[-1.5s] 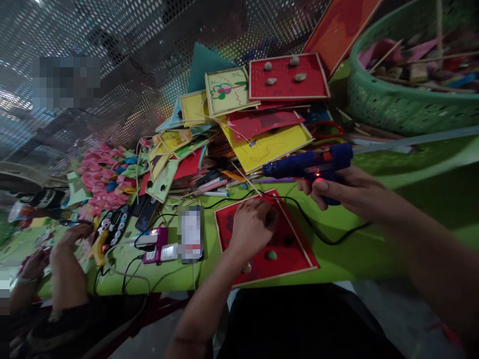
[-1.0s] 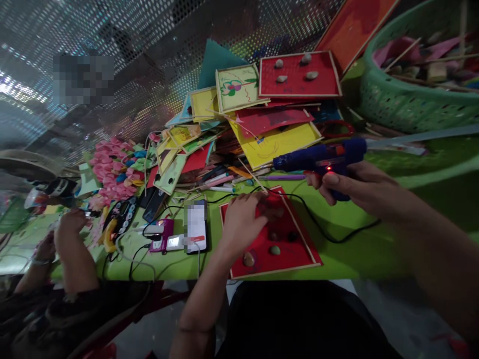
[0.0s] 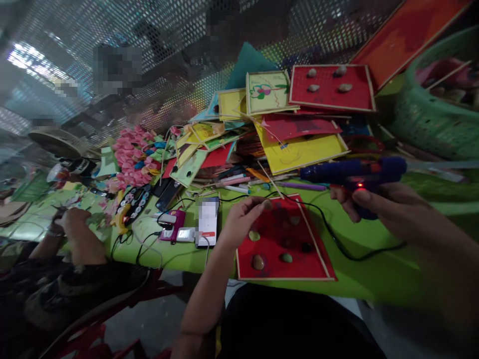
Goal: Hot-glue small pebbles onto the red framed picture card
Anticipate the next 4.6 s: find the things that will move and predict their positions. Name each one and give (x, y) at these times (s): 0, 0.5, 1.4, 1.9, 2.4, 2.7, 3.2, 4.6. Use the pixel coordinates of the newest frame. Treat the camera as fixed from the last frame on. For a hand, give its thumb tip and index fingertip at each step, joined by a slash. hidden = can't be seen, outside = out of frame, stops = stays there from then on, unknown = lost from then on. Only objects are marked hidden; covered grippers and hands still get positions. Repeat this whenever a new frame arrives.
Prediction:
blue hot glue gun: (348, 184) (337, 193) (325, 197) stops
small beige pebble: (268, 203) (263, 195) (265, 197) stops
left hand: (265, 205)/(270, 203) (267, 200)/(267, 188) (269, 202)/(268, 194) stops

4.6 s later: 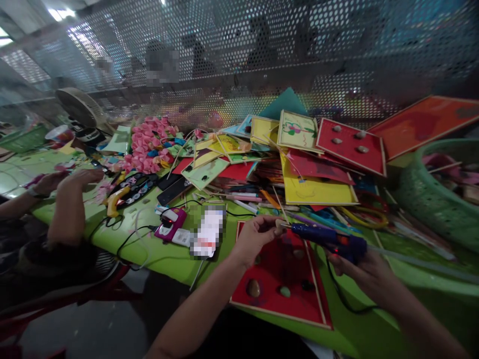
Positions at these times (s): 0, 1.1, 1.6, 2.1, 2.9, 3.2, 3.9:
blue hot glue gun: (335, 240) (338, 239) (357, 237) (359, 238) (364, 242) (363, 241) (358, 240)
small beige pebble: (280, 223) (278, 221) (278, 236) (276, 246) (275, 246) hidden hidden
left hand: (284, 231)/(280, 221) (282, 229)/(278, 220) (282, 242)/(279, 235) (282, 253)/(275, 250) (283, 253)/(274, 249) (273, 259)/(279, 249) (279, 257)/(279, 254)
right hand: (326, 254)/(340, 270) (329, 253)/(341, 270) (342, 251)/(342, 261) unknown

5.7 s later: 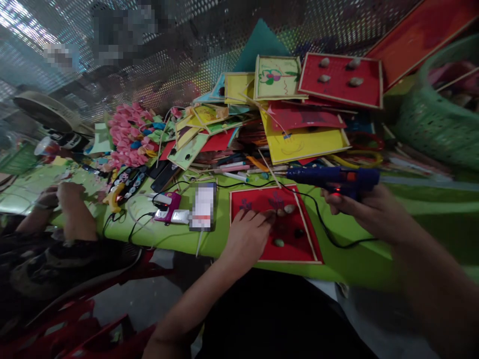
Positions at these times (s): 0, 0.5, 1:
blue hot glue gun: (341, 181) (419, 214) outside
left hand: (269, 227)/(277, 217) (248, 230)/(256, 221) (280, 260)/(291, 235)

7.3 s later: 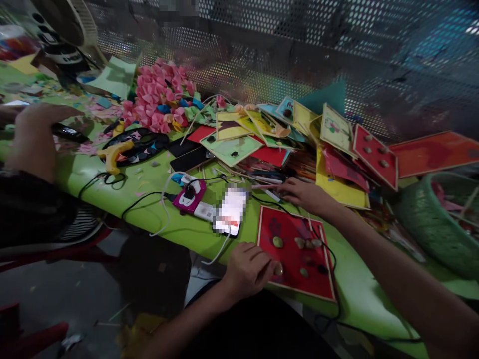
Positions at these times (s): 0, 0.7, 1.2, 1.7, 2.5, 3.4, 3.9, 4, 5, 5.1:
small grey pebble: hidden hidden hidden hidden hidden (307, 205) (298, 202) (298, 201) (289, 196) (289, 194)
left hand: (273, 262)/(272, 266) (270, 261)/(272, 266) (262, 252)/(268, 254) (265, 247)/(271, 247) (262, 246)/(266, 246) (312, 212)/(308, 202) (303, 209)/(301, 198) (302, 209)/(302, 197) (286, 210)/(295, 198) (286, 209)/(294, 198)
right hand: (284, 196)/(277, 193) (304, 209)/(294, 209) (302, 211)/(300, 208) (303, 208)/(299, 205) (296, 203)/(295, 202) (313, 208)/(310, 212) (303, 206)/(301, 211) (300, 206)/(298, 209) (291, 206)/(294, 204) (291, 206)/(295, 204)

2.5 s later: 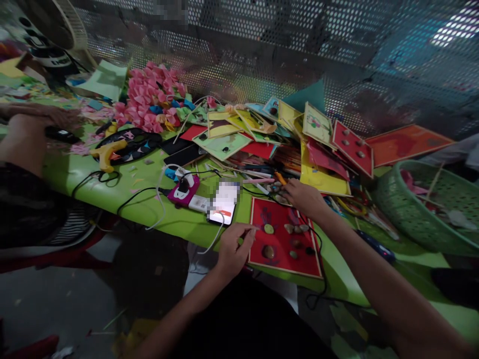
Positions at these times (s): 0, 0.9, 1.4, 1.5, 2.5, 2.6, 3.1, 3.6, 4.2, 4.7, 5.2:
small grey pebble: hidden (292, 192) (285, 190) (285, 190) (277, 186) stops
left hand: (253, 231)/(257, 231) (296, 197)/(293, 189) (288, 195)/(287, 186) (288, 196)/(288, 185) (275, 199)/(283, 187) (275, 198)/(282, 187) (276, 197)/(282, 183) (271, 198)/(280, 184) (273, 198)/(282, 183) (272, 199)/(282, 184) (277, 194)/(280, 183)
right hand: (285, 194)/(284, 193) (297, 193)/(295, 199) (289, 193)/(288, 199) (287, 194)/(286, 197) (280, 196)/(283, 194) (280, 195)/(283, 195) (280, 195)/(284, 193) (279, 195)/(282, 195) (280, 195)/(281, 195) (278, 195)/(281, 194) (278, 192)/(278, 195)

